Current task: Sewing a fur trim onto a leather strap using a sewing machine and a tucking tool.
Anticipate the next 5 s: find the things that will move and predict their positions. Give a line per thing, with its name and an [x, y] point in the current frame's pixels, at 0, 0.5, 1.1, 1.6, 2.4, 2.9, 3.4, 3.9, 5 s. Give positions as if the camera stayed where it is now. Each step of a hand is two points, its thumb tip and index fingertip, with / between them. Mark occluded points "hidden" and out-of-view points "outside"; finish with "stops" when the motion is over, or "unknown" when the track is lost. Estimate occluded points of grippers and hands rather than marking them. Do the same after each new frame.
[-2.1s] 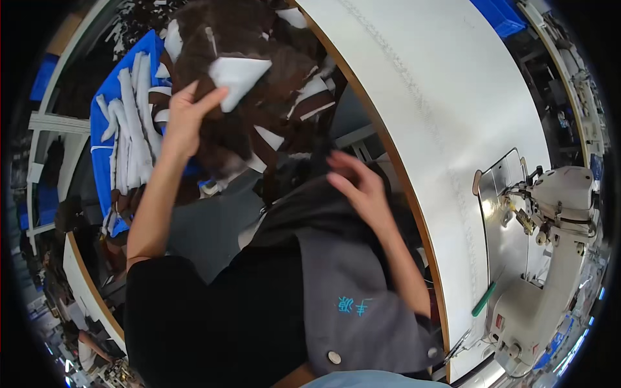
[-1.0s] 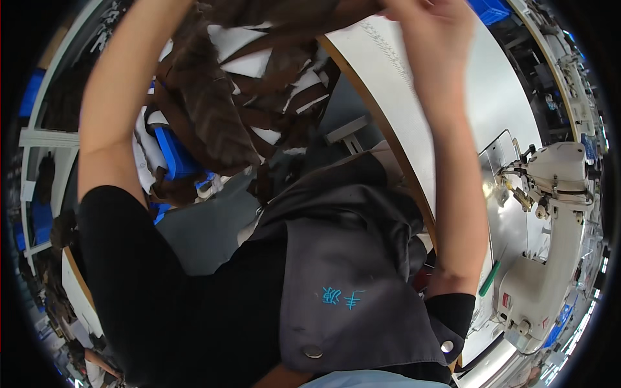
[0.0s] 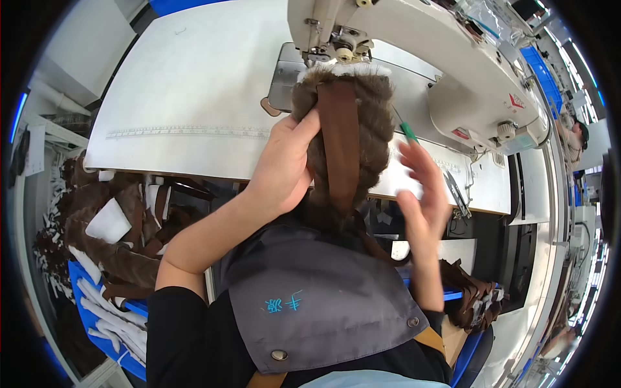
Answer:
brown fur piece with white padding and strap: [344, 141] [347, 171] [314, 147] [318, 166] [293, 172] [295, 179] [296, 181] [304, 184] [304, 151]
left hand: [319, 105]/[340, 98] [322, 139]/[331, 136] [293, 144]/[297, 146] [289, 147]/[294, 153] [275, 162]/[296, 155] [276, 183]/[282, 167] [280, 177]/[279, 169] [286, 175]/[278, 173] [301, 89]/[305, 85]
right hand: [381, 193]/[391, 162] [375, 173]/[383, 172] [302, 199]/[298, 161] [287, 197]/[279, 180] [299, 175]/[306, 169] [300, 179]/[308, 173] [305, 183]/[313, 178] [312, 184]/[315, 177] [309, 123]/[308, 114]

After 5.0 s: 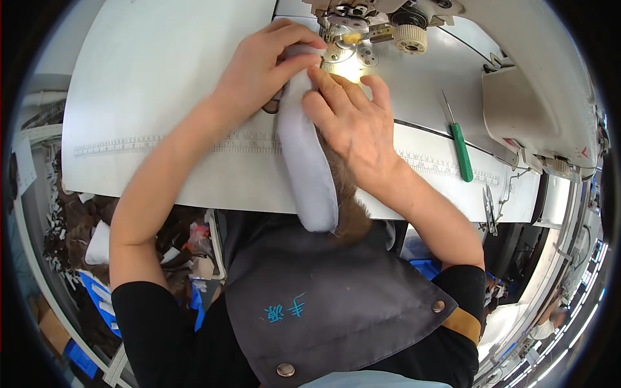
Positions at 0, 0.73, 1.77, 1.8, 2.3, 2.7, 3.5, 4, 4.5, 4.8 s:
brown fur piece with white padding and strap: [315, 160] [322, 145] [323, 147] [323, 146] [336, 143] [304, 155] [301, 171] [291, 182] [295, 179] [287, 156]
left hand: [308, 61]/[314, 53] [284, 54]/[312, 42] [298, 46]/[312, 41] [297, 47]/[314, 42] [297, 116]/[300, 70] [297, 179]/[297, 153] [288, 200]/[288, 186] [293, 207]/[294, 192] [293, 224]/[273, 221] [299, 78]/[304, 54]
right hand: [322, 116]/[320, 105] [325, 91]/[326, 81] [335, 85]/[335, 81] [334, 87]/[335, 82] [351, 168]/[368, 166] [279, 232]/[292, 221] [272, 264]/[284, 259] [312, 70]/[298, 80] [298, 154]/[282, 159] [298, 158]/[291, 161]

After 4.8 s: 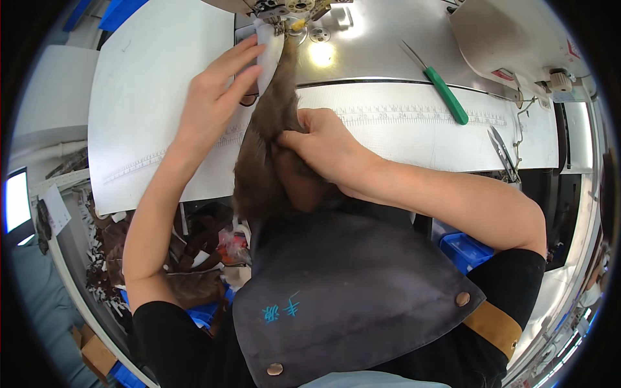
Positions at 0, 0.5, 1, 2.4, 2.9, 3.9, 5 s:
brown fur piece with white padding and strap: [270, 136] [273, 133] [276, 130] [273, 130] [268, 132] [266, 132] [276, 115]
green-handled awl: [439, 83] [439, 83] [439, 83] [298, 109] [323, 97] [296, 103] hidden
left hand: [258, 68]/[262, 49] [274, 85]/[282, 53] [273, 91]/[280, 66] [267, 93]/[281, 63] [260, 97]/[277, 65] [258, 94]/[275, 71] [273, 69]/[278, 48]
right hand: [281, 136]/[278, 141] [285, 146]/[302, 154] [424, 98]/[438, 82] [307, 137]/[296, 96] [325, 123]/[327, 92] [312, 129]/[300, 92] [318, 106]/[306, 72]

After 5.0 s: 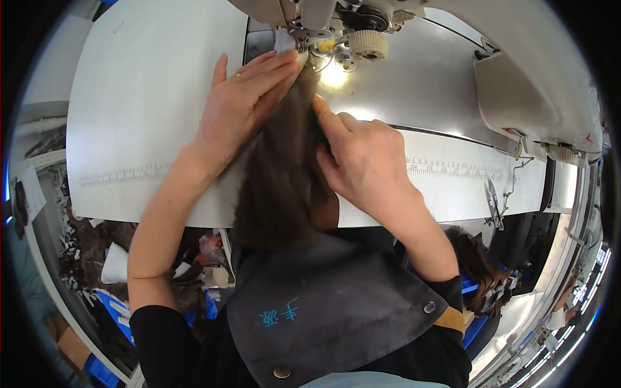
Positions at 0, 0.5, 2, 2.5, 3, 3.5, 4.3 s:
brown fur piece with white padding and strap: [283, 145] [286, 156] [289, 154] [295, 137] [288, 134] [290, 140] [287, 167]
green-handled awl: hidden [351, 144] [328, 200] [331, 154] [312, 128] [365, 144] [428, 121]
left hand: [287, 92]/[297, 67] [269, 125]/[267, 123] [256, 195]/[283, 142] [278, 201]/[290, 143] [278, 206]/[290, 145] [278, 201]/[283, 141] [307, 107]/[300, 60]
right hand: [331, 143]/[324, 103] [338, 173]/[349, 151] [336, 214]/[316, 174] [331, 173]/[344, 130] [311, 141]/[319, 106] [359, 167]/[367, 131] [424, 155]/[436, 131]

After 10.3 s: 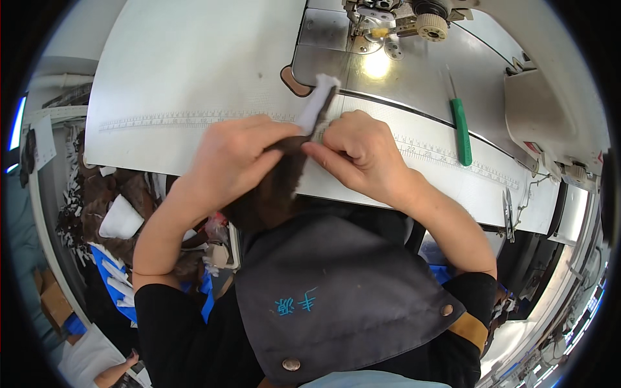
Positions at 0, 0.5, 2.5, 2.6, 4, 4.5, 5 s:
brown fur piece with white padding and strap: [283, 165] [278, 164] [288, 177] [277, 185] [352, 171] [344, 161] [341, 141]
left hand: [269, 146]/[292, 123] [269, 152]/[290, 137] [290, 110]/[289, 84] [279, 119]/[284, 93] [337, 120]/[343, 86] [340, 111]/[344, 106] [348, 61]/[334, 77]
right hand: [313, 144]/[342, 152] [329, 92]/[304, 105] [335, 129]/[326, 119] [332, 128]/[324, 116] [365, 166]/[388, 116] [360, 133]/[362, 117] [364, 122]/[357, 107]

